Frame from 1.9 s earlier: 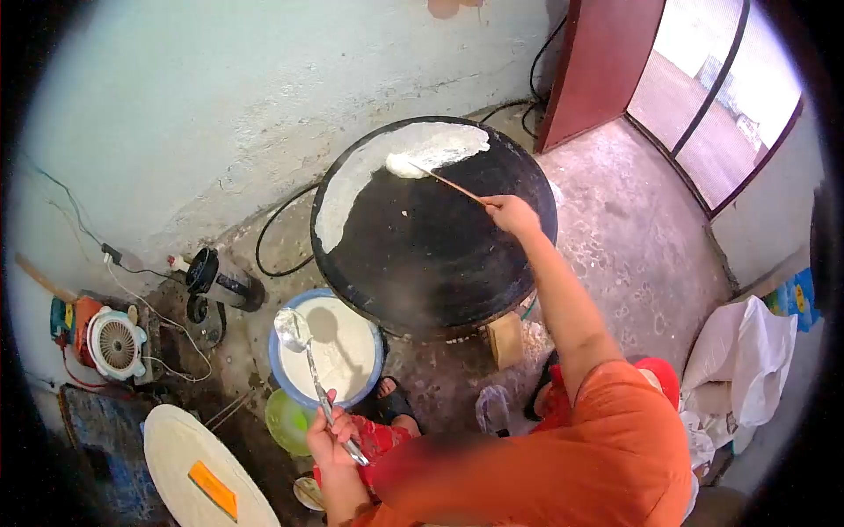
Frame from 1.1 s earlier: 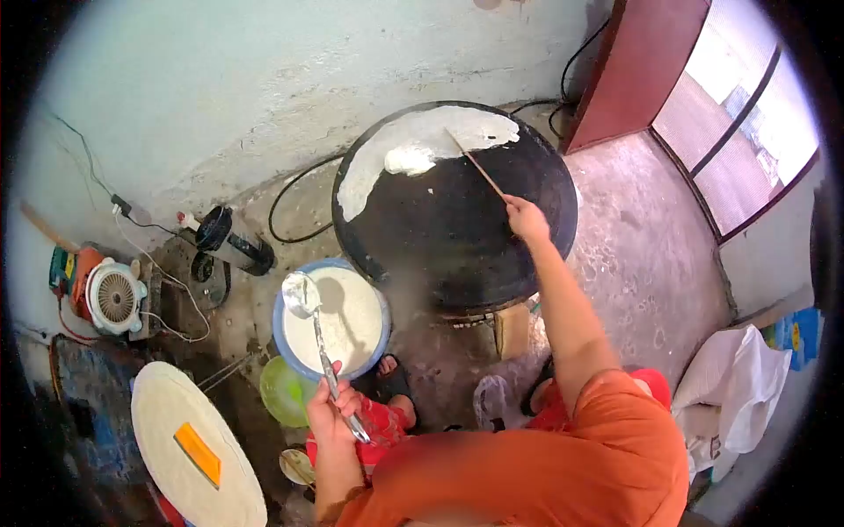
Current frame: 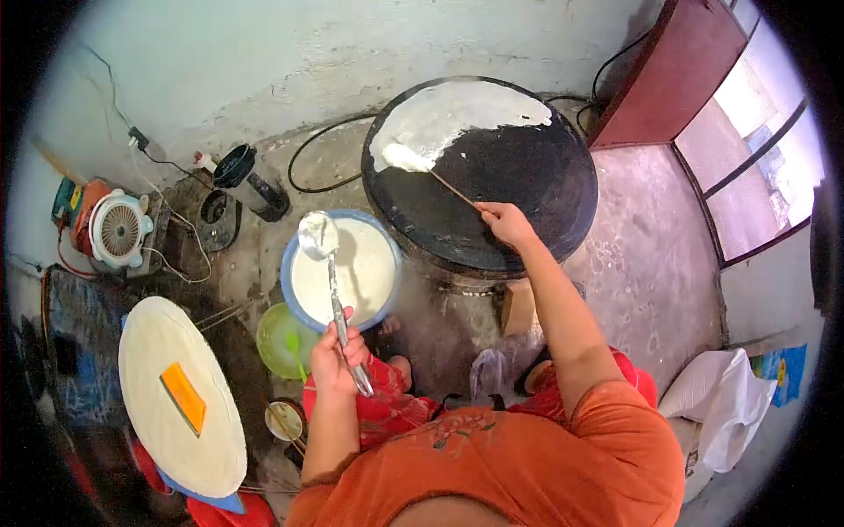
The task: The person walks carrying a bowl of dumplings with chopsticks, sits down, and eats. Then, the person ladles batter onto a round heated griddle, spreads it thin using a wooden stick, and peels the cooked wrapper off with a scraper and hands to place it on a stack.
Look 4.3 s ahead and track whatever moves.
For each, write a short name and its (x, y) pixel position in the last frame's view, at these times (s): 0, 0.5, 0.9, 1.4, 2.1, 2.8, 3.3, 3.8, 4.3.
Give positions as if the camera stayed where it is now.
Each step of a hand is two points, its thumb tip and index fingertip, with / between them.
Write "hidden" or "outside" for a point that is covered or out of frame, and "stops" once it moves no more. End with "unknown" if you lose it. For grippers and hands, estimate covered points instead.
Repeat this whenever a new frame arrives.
long wooden spreading stick: (456, 192) (445, 236) (419, 217) (370, 246) (398, 263) (435, 268) (469, 280) (475, 274) (538, 262)
metal ladle: (336, 303) (322, 322) (305, 329) (291, 325) (295, 334) (303, 337) (313, 333) (327, 330) (338, 321)
left hand: (330, 322)/(347, 311) (314, 338)/(332, 328) (297, 345)/(314, 334) (287, 344)/(303, 332) (288, 349)/(305, 336) (298, 349)/(314, 339) (306, 344)/(325, 334) (319, 340)/(336, 330) (330, 333)/(348, 324)
right hand: (483, 212)/(476, 203) (483, 274)/(478, 262) (424, 280)/(434, 279) (371, 294)/(384, 253) (385, 312)/(408, 276) (429, 318)/(445, 282) (457, 334)/(471, 299) (490, 330)/(488, 295) (550, 310)/(551, 286)

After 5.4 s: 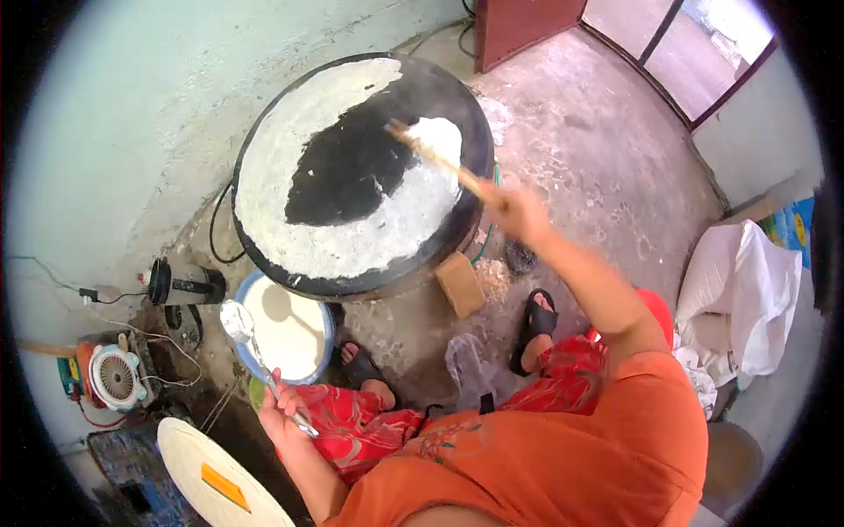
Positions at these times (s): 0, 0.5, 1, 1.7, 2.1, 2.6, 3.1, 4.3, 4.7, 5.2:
long wooden spreading stick: (466, 178) (456, 151) (476, 101) (444, 77) (447, 121) (433, 130) (411, 139) (401, 149) (358, 158) (368, 160)
metal ladle: (265, 372) (263, 345) (262, 332) (263, 327) (254, 351) (256, 372) (252, 379) (251, 396) stops
left hand: (265, 386)/(275, 370) (262, 363)/(272, 347) (259, 352)/(271, 336) (261, 348)/(273, 332) (254, 374)/(266, 357) (255, 392)/(267, 376) (253, 399)/(264, 383) (252, 412)/(260, 399) stops
right hand: (497, 208)/(482, 183) (512, 157)/(491, 143) (513, 119)/(495, 107) (470, 102)/(459, 87) (472, 143)/(467, 137) (465, 154)/(459, 144) (434, 161)/(429, 156) (417, 163)/(415, 152) (394, 181)/(393, 172) (413, 193)/(413, 186)

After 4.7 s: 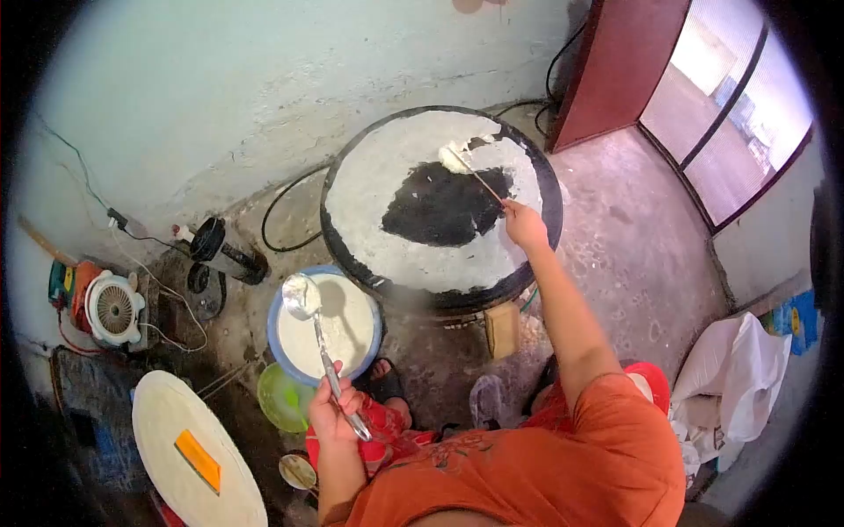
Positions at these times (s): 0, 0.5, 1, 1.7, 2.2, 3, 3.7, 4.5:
long wooden spreading stick: (484, 184) (490, 189) (476, 195) (453, 222) (439, 240) (462, 250) (486, 228) (527, 219)
right hand: (509, 210)/(506, 204) (520, 223)/(517, 219) (499, 221)/(495, 216) (489, 241)/(484, 236) (467, 256)/(459, 250) (481, 295)/(478, 271) (508, 268)/(505, 247) (536, 256)/(535, 242)

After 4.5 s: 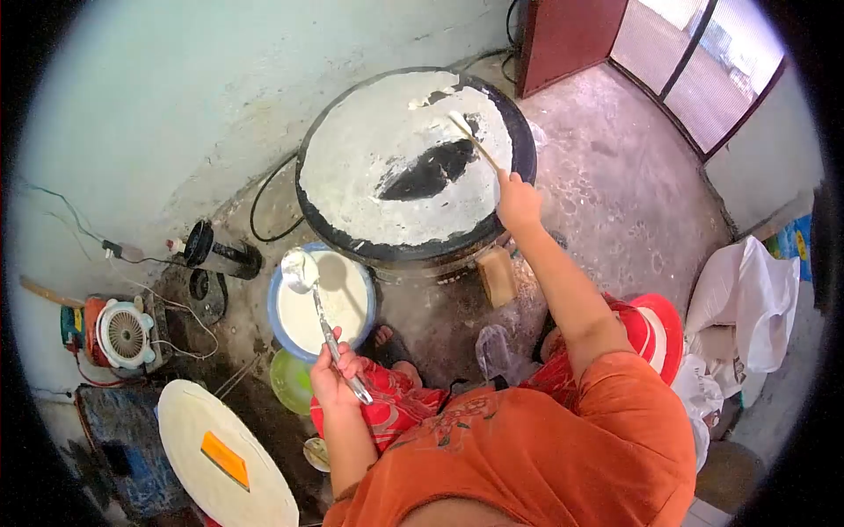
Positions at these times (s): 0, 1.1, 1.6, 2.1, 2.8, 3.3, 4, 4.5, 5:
long wooden spreading stick: (489, 157) (523, 161) (503, 185) (455, 210) (466, 239) (459, 237) (501, 217) (491, 222) (466, 231)
left hand: (320, 343)/(333, 330) (326, 339)/(340, 326) (321, 349)/(335, 336) (314, 355)/(328, 343) (315, 364)/(327, 351) (316, 362)/(328, 350) (318, 358)/(333, 347) (318, 357)/(332, 346) (324, 353)/(338, 341)
right hand: (506, 192)/(503, 179) (544, 188)/(538, 181) (515, 212)/(512, 203) (478, 236)/(474, 225) (488, 251)/(479, 236) (485, 279)/(477, 253) (522, 262)/(519, 239) (525, 249)/(519, 240) (497, 258)/(494, 245)

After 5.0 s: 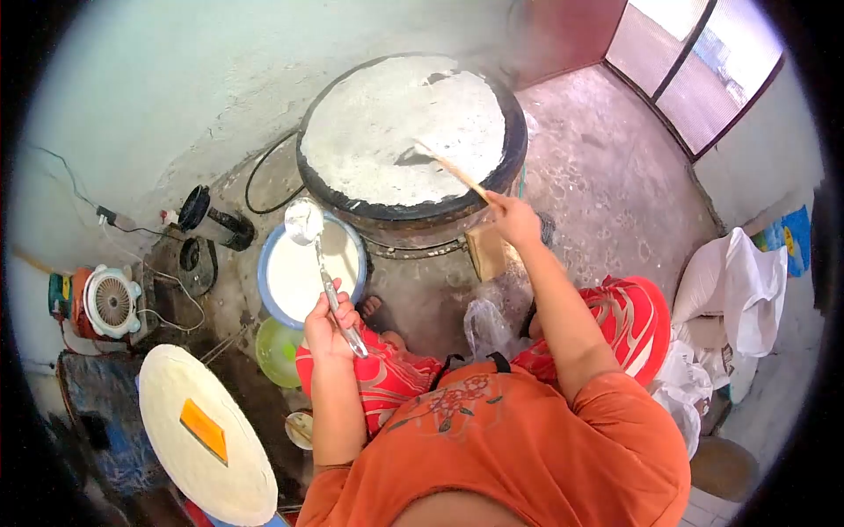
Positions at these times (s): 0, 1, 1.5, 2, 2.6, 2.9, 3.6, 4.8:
long wooden spreading stick: (467, 180) (466, 203) (447, 216) (398, 196) (418, 229) (384, 285) (409, 196) (284, 339)
metal ladle: (327, 279) (352, 261) (374, 226) (340, 221) (289, 307) (314, 310) (321, 311) (321, 311)
left hand: (320, 291)/(335, 279) (346, 292)/(358, 288) (378, 244)/(384, 246) (317, 243)/(344, 228) (278, 320)/(292, 312) (301, 322)/(314, 320) (323, 357)/(328, 352) (311, 387)/(317, 388)
right hand: (496, 207)/(492, 196) (482, 227)/(476, 217) (463, 241)/(459, 230) (431, 226)/(421, 215) (447, 247)/(443, 242) (413, 300)/(414, 297) (431, 227)/(428, 215) (296, 333)/(297, 331)

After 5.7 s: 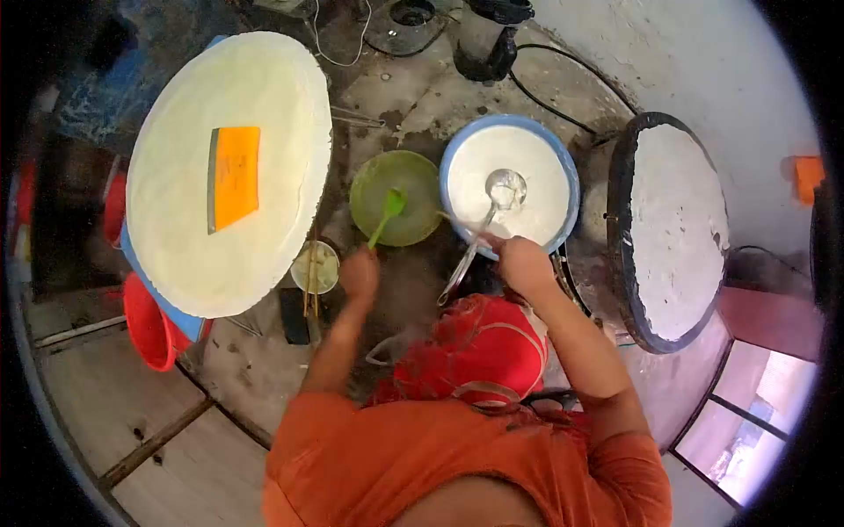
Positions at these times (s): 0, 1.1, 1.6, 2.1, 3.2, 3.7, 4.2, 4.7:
long wooden spreading stick: (481, 237) (704, 283) (708, 294) (722, 311) (734, 308) (574, 271) (477, 235) (560, 221)
green plastic spoon: (384, 220) (412, 229) (406, 230) (427, 243) (431, 247) (402, 227) (414, 230) (421, 222)
left hand: (372, 248)/(364, 249) (385, 251)/(372, 239) (376, 253)/(369, 242) (395, 269)/(387, 258) (408, 272)/(394, 259) (402, 262)/(388, 245) (404, 255)/(402, 258) (410, 258)/(396, 238)
right hand: (506, 258)/(487, 234) (697, 313)/(700, 302) (697, 323)/(701, 310) (708, 330)/(712, 320) (716, 338)/(721, 328) (603, 315)/(599, 284) (505, 254)/(493, 242) (563, 274)/(571, 248)

